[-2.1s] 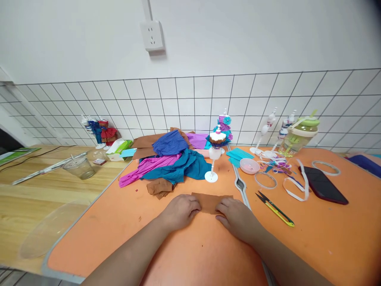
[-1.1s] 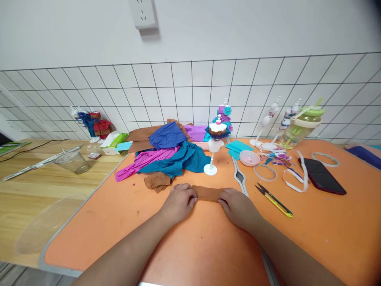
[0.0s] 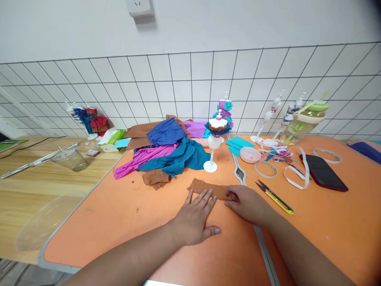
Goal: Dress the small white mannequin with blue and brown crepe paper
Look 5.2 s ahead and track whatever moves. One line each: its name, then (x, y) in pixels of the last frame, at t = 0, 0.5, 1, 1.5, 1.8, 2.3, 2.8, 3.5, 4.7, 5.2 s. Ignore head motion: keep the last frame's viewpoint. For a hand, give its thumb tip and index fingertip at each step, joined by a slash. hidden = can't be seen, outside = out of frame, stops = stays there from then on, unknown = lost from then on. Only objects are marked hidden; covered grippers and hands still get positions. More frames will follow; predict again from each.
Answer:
brown crepe paper strip: (212, 190) (212, 190) (212, 189) (211, 188) (212, 188) (207, 184) (206, 184) (212, 184) (212, 192) (210, 204)
left hand: (222, 233)/(219, 199) (221, 227)/(219, 198) (221, 224)/(219, 197) (220, 225)/(218, 197) (221, 226)/(220, 198) (220, 215)/(217, 194) (221, 217)/(217, 194) (213, 214)/(210, 189) (201, 202)/(203, 197) (202, 204)/(206, 205)
right hand: (227, 201)/(228, 198) (233, 198)/(233, 198) (232, 198)/(232, 197) (233, 198)/(234, 200) (237, 199)/(237, 202) (230, 215)/(218, 193) (246, 212)/(229, 189) (220, 211)/(217, 191) (225, 199)/(223, 203) (216, 203)/(212, 201)

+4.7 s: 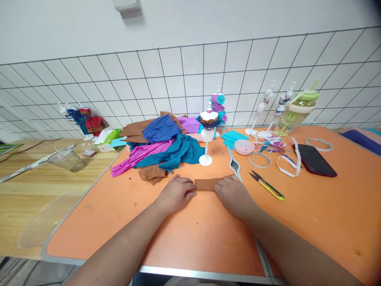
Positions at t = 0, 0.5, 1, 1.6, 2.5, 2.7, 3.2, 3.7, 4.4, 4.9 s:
brown crepe paper strip: (206, 184) (204, 195) (212, 189) (209, 191) (203, 164) (200, 163) (200, 159) (202, 163) (199, 163) (198, 181)
small white mannequin with blue and brown ruffles: (207, 135) (207, 135) (207, 135) (198, 135) (187, 132) (187, 131) (190, 132) (193, 132) (195, 132) (193, 157)
left hand: (196, 194)/(198, 189) (196, 196)/(200, 196) (205, 181)/(205, 179) (209, 135)/(207, 130) (192, 143)/(190, 122) (195, 141)/(187, 122) (193, 137)/(190, 124) (191, 136)/(194, 126) (187, 134)/(197, 130) (201, 152)/(214, 149)
right hand: (218, 190)/(217, 194) (210, 194)/(206, 193) (216, 185)/(209, 185) (213, 185)/(211, 186) (207, 154)/(212, 146) (205, 152)/(212, 145) (203, 149)/(213, 142) (205, 148)/(210, 148) (212, 152)/(207, 151) (210, 158)/(211, 156)

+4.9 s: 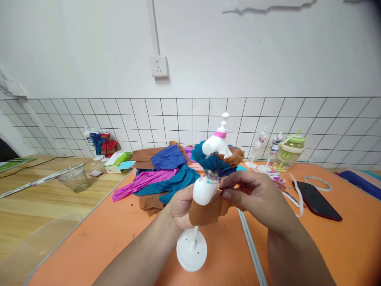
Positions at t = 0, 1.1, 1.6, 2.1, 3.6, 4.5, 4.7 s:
brown crepe paper strip: (208, 211) (231, 262) outside (222, 210) (207, 188) (202, 185) (205, 185)
small white mannequin with blue and brown ruffles: (205, 189) (202, 248) (195, 284) (215, 186) (203, 167) stops
right hand: (219, 192)/(219, 190) (215, 256)/(194, 238) outside/(184, 284) (212, 205)/(210, 177) (209, 182)/(211, 181) (212, 177)/(214, 179) (213, 177)/(216, 178)

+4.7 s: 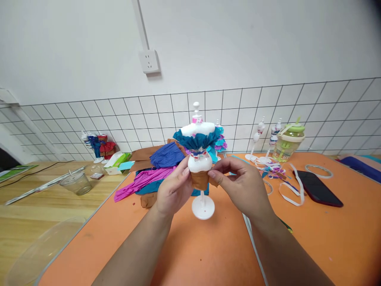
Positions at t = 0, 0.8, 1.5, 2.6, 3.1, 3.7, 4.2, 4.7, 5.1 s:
brown crepe paper strip: (200, 180) (203, 185) (206, 193) (210, 182) (211, 192) (212, 200) (207, 184) (207, 188) (209, 190)
small white mannequin with blue and brown ruffles: (200, 163) (195, 170) (199, 171) (220, 168) (216, 175) (214, 182) (206, 167) (204, 170) (205, 172)
left hand: (189, 169)/(204, 156) (198, 180)/(192, 163) (194, 180)/(203, 164) (210, 204)/(211, 166) (213, 188)/(215, 188) (214, 192)/(213, 192) (208, 174)/(210, 169) (205, 175)/(203, 165) (209, 182)/(210, 169)
right hand: (209, 172)/(211, 173) (213, 184)/(207, 177) (211, 182)/(211, 183) (211, 176)/(213, 171) (209, 180)/(213, 179) (209, 179)/(211, 176) (210, 182)/(207, 159) (210, 178)/(202, 168) (210, 177)/(203, 165)

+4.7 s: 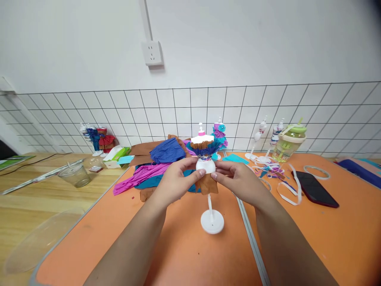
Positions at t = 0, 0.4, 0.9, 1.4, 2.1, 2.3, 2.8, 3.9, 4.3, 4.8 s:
brown crepe paper strip: (208, 184) (206, 187) (204, 189) (206, 189) (201, 189) (201, 190) (198, 196) (206, 221) (214, 226) (219, 227)
small white mannequin with blue and brown ruffles: (206, 166) (205, 168) (205, 169) (207, 169) (211, 169) (211, 170) (206, 175) (203, 179) (210, 197) (207, 198)
left hand: (207, 172)/(205, 161) (211, 178)/(212, 166) (207, 179)/(207, 167) (203, 181)/(203, 162) (203, 172)/(199, 179) (205, 174)/(203, 169) (204, 175)/(204, 171) (205, 175)/(203, 168) (207, 192)/(207, 193) (206, 194)/(209, 195)
right hand: (211, 174)/(203, 164) (211, 173)/(204, 162) (209, 178)/(206, 164) (212, 178)/(208, 166) (216, 177)/(212, 166) (215, 178)/(210, 166) (211, 182)/(208, 171) (219, 194)/(221, 197) (220, 203)/(223, 207) (227, 223)/(227, 226)

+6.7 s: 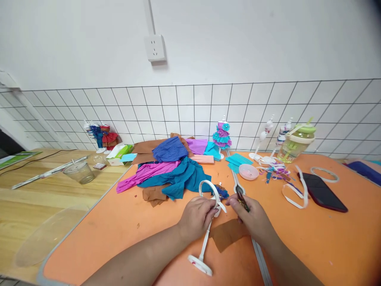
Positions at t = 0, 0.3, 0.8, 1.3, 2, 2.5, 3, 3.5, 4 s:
yellow and black thread snips: (244, 203) (235, 205) (230, 207) (238, 208) (235, 209) (239, 206) (238, 208) (242, 198) (237, 208)
thin white tape roll: (210, 195) (209, 195) (199, 190) (210, 198) (211, 199) (212, 198) (213, 195) (215, 196) (217, 198)
left hand: (216, 210)/(217, 209) (216, 208)/(218, 192) (205, 197)/(199, 178) (215, 214)/(224, 200) (216, 216)/(225, 197) (218, 215)/(225, 196) (215, 210)/(219, 195) (214, 205)/(215, 187) (217, 211)/(212, 184)
right hand: (229, 199)/(227, 207) (219, 204)/(222, 210) (217, 205)/(217, 204) (225, 202)/(221, 200) (227, 206)/(225, 207) (226, 202)/(224, 203) (227, 199)/(226, 205) (233, 196)/(232, 194) (223, 203)/(220, 200)

